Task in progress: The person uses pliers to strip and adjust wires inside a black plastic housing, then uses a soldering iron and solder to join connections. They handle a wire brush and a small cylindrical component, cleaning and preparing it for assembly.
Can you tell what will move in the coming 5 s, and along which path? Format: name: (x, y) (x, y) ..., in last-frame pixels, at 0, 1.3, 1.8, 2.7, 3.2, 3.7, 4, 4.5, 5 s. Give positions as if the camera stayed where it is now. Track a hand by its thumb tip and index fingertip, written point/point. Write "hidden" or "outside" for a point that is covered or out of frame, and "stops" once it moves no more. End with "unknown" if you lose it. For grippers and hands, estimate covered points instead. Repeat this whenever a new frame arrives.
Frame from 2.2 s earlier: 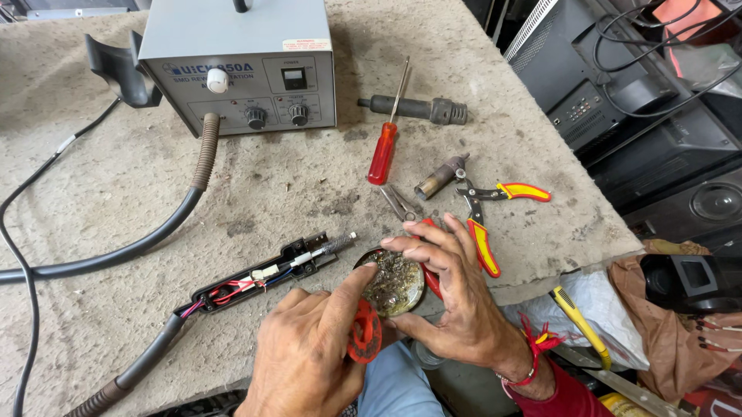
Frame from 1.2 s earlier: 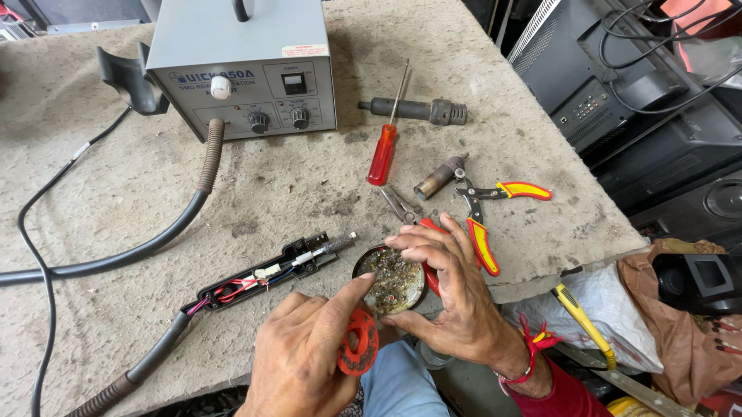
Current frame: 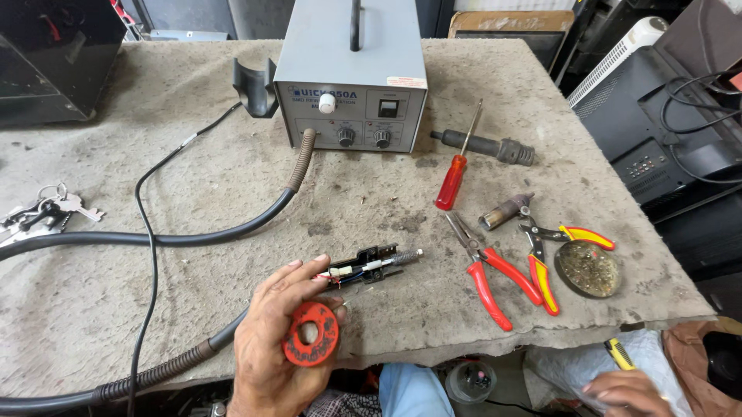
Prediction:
red spool of solder wire: (310, 334) (278, 300) (279, 302) (281, 300) (283, 299) (283, 299) (281, 299) (290, 298) (282, 299)
yellow soldering iron: (620, 357) (487, 299) (457, 284) (453, 285) (452, 287) (452, 288) (455, 288) (451, 288) (475, 285)
open black hot-air gun handle with heating element: (350, 270) (332, 267) (326, 266) (327, 265) stops
left hand: (342, 311)/(321, 280) (300, 306)/(275, 243) stops
right hand: (609, 330)/(651, 343) (520, 295)/(506, 294) (486, 278)/(479, 280) (483, 281)/(475, 282) (482, 285)/(475, 285) (482, 286)/(476, 284) (485, 286)/(478, 283) (480, 288)/(476, 283) (508, 282)/(498, 279)

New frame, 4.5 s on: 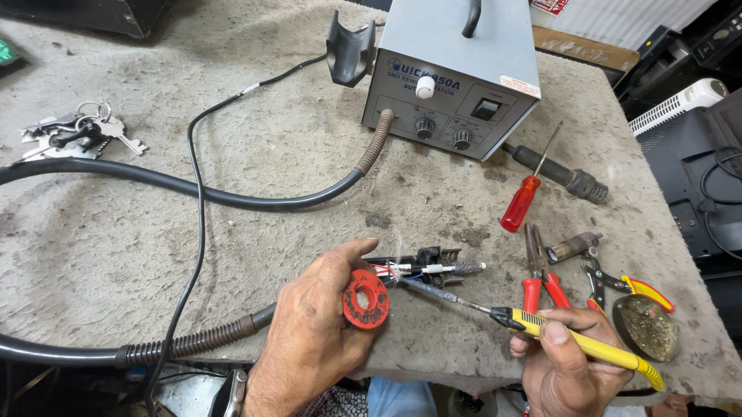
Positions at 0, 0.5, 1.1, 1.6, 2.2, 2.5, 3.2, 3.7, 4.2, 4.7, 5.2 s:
red spool of solder wire: (365, 300) (358, 300) (358, 326) (357, 326) (416, 329) (389, 295) (416, 289) (416, 289) (418, 288) (411, 293) (412, 293)
yellow soldering iron: (537, 326) (571, 331) (569, 356) (555, 351) (609, 363) (603, 359) (585, 331) (572, 327) (571, 327) (577, 326) (571, 324)
open black hot-air gun handle with heating element: (402, 269) (412, 272) (429, 299) (421, 296) (435, 291) (439, 280) (447, 261) (447, 260) (444, 260) stops
left hand: (368, 309)/(370, 238) (373, 310)/(364, 241) (378, 322)/(355, 262) (379, 323)/(355, 261) (410, 333)/(414, 264) (400, 303)/(391, 237) (404, 300)/(405, 242) (404, 302)/(407, 245) (405, 303)/(406, 246) stops
right hand: (557, 329)/(549, 320) (589, 329)/(573, 322) (566, 341)/(560, 329) (556, 340)/(550, 325) (607, 350)/(596, 340) (599, 350)/(591, 340) (576, 331)/(574, 321) (561, 326)/(560, 314) (561, 326)/(562, 314) (572, 324)/(570, 312) (568, 322)/(567, 311)

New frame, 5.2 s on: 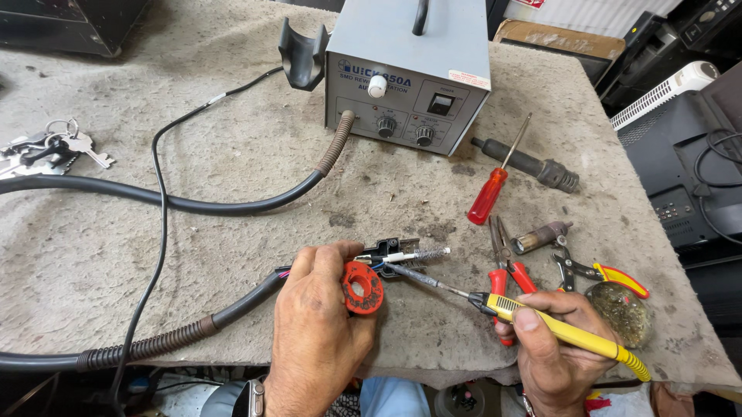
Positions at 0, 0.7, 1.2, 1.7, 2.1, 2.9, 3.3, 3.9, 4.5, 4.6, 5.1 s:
red spool of solder wire: (361, 288) (350, 290) (316, 321) outside outside (640, 209) (641, 219) stops
yellow soldering iron: (514, 312) (682, 399) outside outside stops
open black hot-air gun handle with heating element: (376, 255) (390, 274) (453, 302) (453, 302) (453, 302) (347, 288) (364, 299) (389, 276) (394, 267) (395, 266) (385, 267)
left hand: (358, 298)/(353, 248) (362, 302)/(349, 250) (371, 292)/(343, 249) (463, 408)/(455, 379) outside (300, 293)/(313, 256) (326, 320)/(349, 265) (384, 282)/(396, 228) (382, 264)/(398, 218) (382, 264)/(398, 218) (410, 292)/(404, 240)
right hand: (528, 312)/(529, 301) (712, 406)/(692, 394) outside outside (521, 410)/(524, 374) (621, 222)/(630, 205) (642, 294)/(668, 275) (451, 308)/(461, 266) (445, 280)/(459, 249) (445, 279)/(462, 251) (448, 276)/(466, 251)

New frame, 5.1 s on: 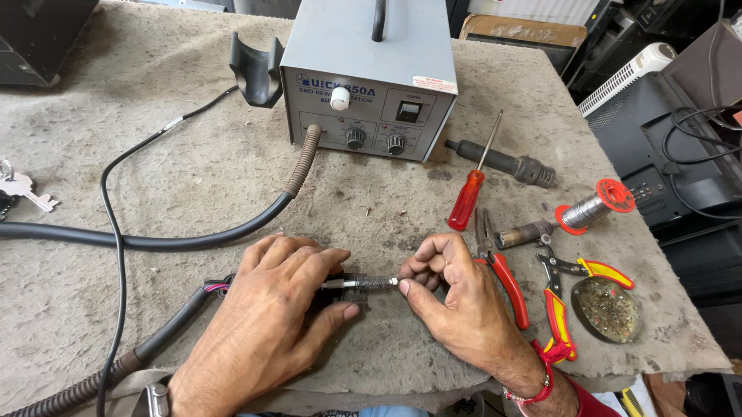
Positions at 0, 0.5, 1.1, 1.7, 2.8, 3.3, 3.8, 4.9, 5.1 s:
open black hot-air gun handle with heating element: (334, 285) (261, 286) stops
left hand: (356, 312)/(346, 256) (389, 299)/(388, 272) (395, 300)/(397, 266) (390, 294)/(390, 269) (392, 295)/(396, 270) (394, 301)/(397, 274) (400, 300)/(401, 279) stops
right hand: (405, 286)/(421, 257) (409, 287)/(425, 256) (404, 294)/(419, 253) (405, 294)/(415, 259) (411, 287)/(421, 257) (411, 285)/(436, 269) (408, 291)/(439, 271) (417, 306)/(442, 288) (427, 286)/(456, 271)

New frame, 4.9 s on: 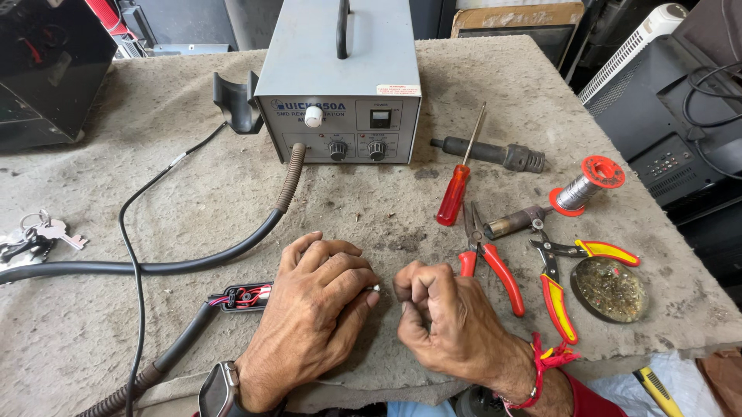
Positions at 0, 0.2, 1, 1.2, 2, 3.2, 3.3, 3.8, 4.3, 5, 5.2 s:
open black hot-air gun handle with heating element: (252, 297) (250, 299) (254, 298) (256, 297) (245, 303) (241, 306) (240, 307) (238, 308) (233, 306) (249, 299) (246, 300)
left hand: (375, 301)/(376, 281) (375, 302)/(376, 285) (372, 302)/(375, 285) (374, 304)/(375, 286) (372, 306)/(370, 287) (365, 302)/(371, 276) (363, 302)/(371, 277) (354, 296)/(370, 273) (341, 285)/(353, 266) (327, 291)/(341, 281) (325, 295)/(341, 284)
right hand: (405, 307)/(422, 287) (413, 287)/(435, 269) (412, 319)/(403, 292) (408, 295)/(405, 283) (389, 295)/(392, 290) (396, 298)/(386, 296) (389, 313)/(386, 300) (385, 309)/(384, 301) (393, 271)/(389, 267) (397, 261)/(396, 254) (396, 264)/(395, 260)

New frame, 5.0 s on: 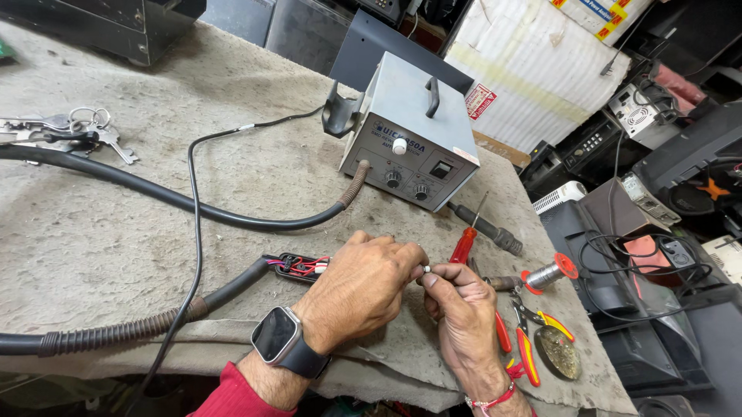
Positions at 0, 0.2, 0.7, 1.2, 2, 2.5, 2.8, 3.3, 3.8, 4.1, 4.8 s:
left hand: (397, 277)/(410, 273) (395, 280)/(411, 276) (405, 286)/(415, 271) (402, 287)/(423, 252) (406, 283)/(423, 243) (408, 282)/(425, 244) (411, 284)/(421, 271) (420, 289)/(418, 270) (412, 290)/(407, 281) (411, 293)/(408, 284) (406, 299)/(412, 273)
right hand: (433, 278)/(431, 273) (432, 280)/(430, 277) (430, 284)/(424, 278) (430, 288)/(424, 277) (432, 296)/(426, 273) (438, 288)/(423, 274) (436, 280)/(424, 278) (426, 282)/(419, 279) (419, 288)/(420, 281) (424, 290)/(433, 278) (422, 286)/(420, 295)

